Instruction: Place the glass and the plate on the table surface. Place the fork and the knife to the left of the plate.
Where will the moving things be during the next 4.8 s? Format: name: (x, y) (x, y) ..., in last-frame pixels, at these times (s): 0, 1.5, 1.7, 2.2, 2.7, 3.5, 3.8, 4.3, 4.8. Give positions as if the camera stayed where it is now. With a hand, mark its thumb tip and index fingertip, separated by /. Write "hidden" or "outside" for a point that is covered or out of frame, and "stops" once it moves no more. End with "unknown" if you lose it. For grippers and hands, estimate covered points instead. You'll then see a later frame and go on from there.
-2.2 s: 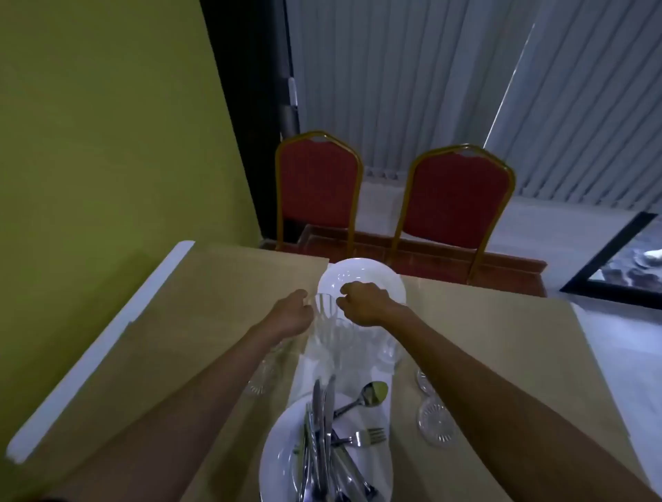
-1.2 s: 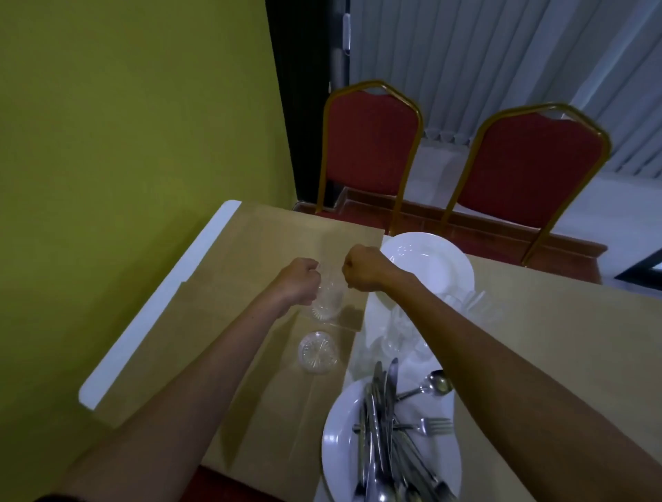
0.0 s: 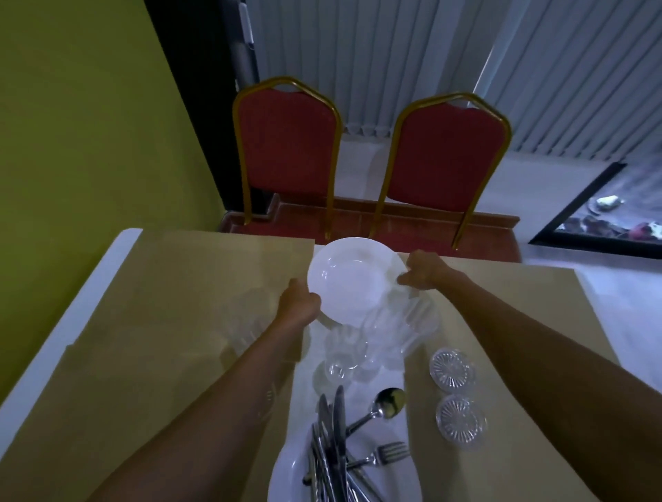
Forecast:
white round plate: (357, 279) (249, 271) (255, 273) stops
left hand: (318, 294)/(305, 282) (213, 310)/(215, 303) (222, 311)/(223, 301) (202, 335)/(202, 335) (268, 482)/(275, 481) outside outside outside outside
right hand: (399, 281)/(408, 280) (277, 276)/(292, 262) (276, 282)/(295, 266) (277, 273)/(285, 273) (304, 454)/(300, 455) outside outside outside outside

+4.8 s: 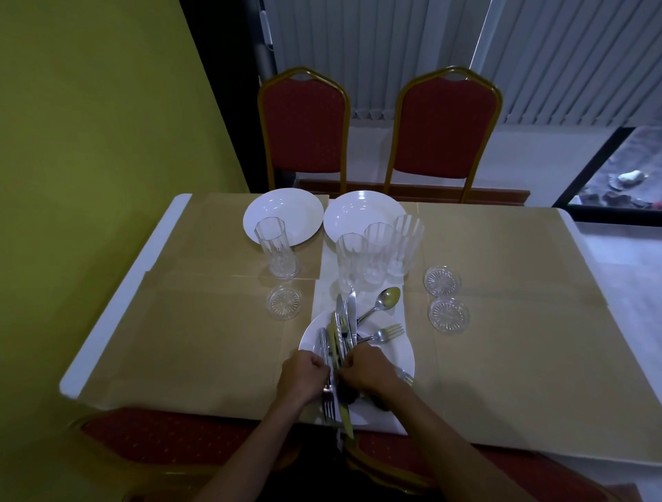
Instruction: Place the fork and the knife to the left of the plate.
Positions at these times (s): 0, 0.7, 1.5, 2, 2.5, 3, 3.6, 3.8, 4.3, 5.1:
silver fork: (327, 378) (264, 325) (202, 247) (216, 231) (216, 229) stops
silver table knife: (340, 381) (318, 355) (216, 266) (228, 232) (225, 218) (228, 232) (232, 231) stops
left hand: (322, 369)/(325, 383) (263, 327)/(267, 324) (204, 247)/(204, 246) (215, 228)/(214, 231) (215, 227)/(214, 229) (216, 228)/(216, 230) (216, 226)/(216, 229) (216, 225)/(217, 228) (215, 224)/(217, 228) (201, 232)/(203, 233)
right hand: (339, 374)/(348, 381) (308, 333)/(315, 344) (226, 260)/(215, 262) (231, 233)/(232, 240) (220, 224)/(225, 223) (223, 228)/(231, 227) (224, 224)/(229, 225) (222, 224)/(228, 225) (222, 224)/(229, 225) (216, 245)/(222, 242)

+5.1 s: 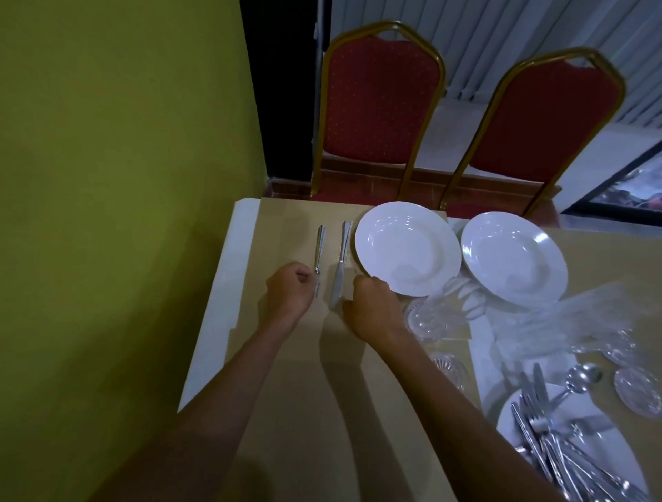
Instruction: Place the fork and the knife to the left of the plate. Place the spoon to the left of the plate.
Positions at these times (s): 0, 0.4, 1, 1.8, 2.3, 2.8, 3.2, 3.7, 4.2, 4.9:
silver spoon: hidden (539, 468) (539, 468) (536, 462) (532, 457) (449, 419) (319, 328) (283, 264) (284, 253) (283, 254)
left hand: (313, 274)/(316, 276) (384, 377)/(394, 374) outside/(557, 501) outside outside (419, 409)/(428, 412) (277, 318)/(280, 307) (264, 308)/(254, 283) stops
right hand: (349, 301)/(353, 295) (411, 390)/(417, 380) outside/(625, 499) outside (556, 498)/outside (454, 440)/(460, 443) (322, 334)/(323, 340) (285, 268)/(288, 273) (279, 255)/(289, 256) (296, 276)/(304, 293)

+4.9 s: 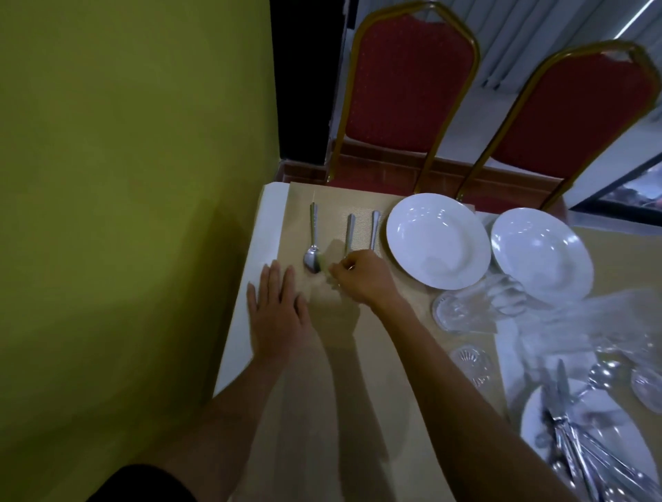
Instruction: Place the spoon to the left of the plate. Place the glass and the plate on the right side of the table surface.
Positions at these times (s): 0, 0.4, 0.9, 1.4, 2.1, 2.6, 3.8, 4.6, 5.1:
clear fluted drinking glass: (615, 314) (615, 314) (615, 314) (615, 314) (615, 314) (629, 301) outside (654, 334) (654, 334)
left hand: (299, 298)/(288, 272) (330, 309)/(307, 279) (473, 356)/(453, 319) (544, 364)/(513, 355) outside/(634, 290) outside/(660, 275) outside outside outside/(661, 281)
right hand: (335, 265)/(341, 282) (418, 319)/(415, 329) (537, 363)/(532, 375) (631, 361)/(619, 369) outside outside outside outside (599, 276)/(594, 274)

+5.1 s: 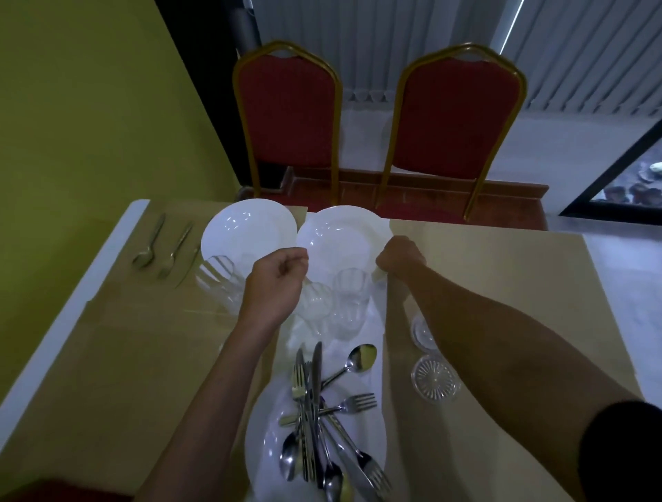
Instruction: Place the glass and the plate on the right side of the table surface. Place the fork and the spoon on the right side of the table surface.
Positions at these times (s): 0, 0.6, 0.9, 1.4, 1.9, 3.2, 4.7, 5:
white round plate: (343, 243) (341, 242) (369, 225) (444, 244) (453, 258) stops
silver spoon: (349, 367) (349, 367) (349, 367) (349, 367) (349, 367) (349, 367) (362, 418) (372, 426)
left hand: (305, 260)/(311, 250) (292, 270)/(300, 263) (318, 266)/(326, 256) (413, 343)/(417, 333) (426, 374)/(423, 364) (409, 431)/(403, 404) (308, 424)/(304, 444) (310, 416)/(309, 424)
right hand: (383, 263)/(388, 262) (373, 257)/(382, 260) (404, 231)/(409, 235) (487, 277)/(488, 271) (491, 294)/(488, 288) (443, 410)/(444, 424) (367, 415)/(369, 401) (370, 417)/(371, 408)

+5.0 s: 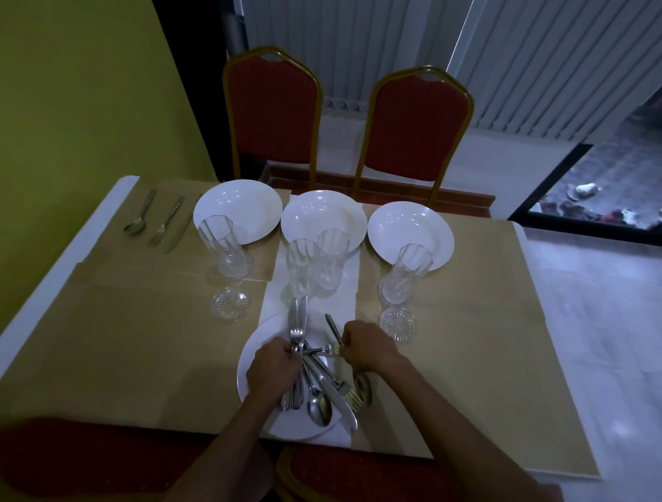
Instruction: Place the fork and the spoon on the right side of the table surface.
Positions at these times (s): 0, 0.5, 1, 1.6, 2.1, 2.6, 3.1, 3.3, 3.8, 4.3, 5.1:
silver fork: (296, 357) (280, 357) (284, 362) (305, 360) (308, 350) (317, 354) (387, 356) (422, 352) (458, 339) (484, 285) (480, 260)
silver spoon: (348, 357) (340, 354) (336, 353) (342, 332) (352, 334) (355, 343) (437, 357) (467, 353) (502, 337) (515, 291) (502, 264)
left hand: (295, 350)/(295, 357) (282, 355)/(281, 353) (286, 352)/(290, 360) (311, 341)/(312, 353) (313, 336)/(314, 338) (315, 347)/(329, 346) (389, 337)/(407, 346) (437, 334)/(443, 345) (473, 334)/(469, 323) (498, 282)/(497, 281) (493, 255)/(485, 255)
right hand: (346, 347)/(347, 343) (336, 341)/(339, 343) (331, 340)/(338, 344) (341, 322)/(348, 338) (348, 318)/(347, 335) (348, 323)/(347, 344) (432, 335)/(436, 359) (458, 330)/(461, 352) (494, 318)/(502, 336) (511, 278)/(523, 289) (499, 253)/(507, 257)

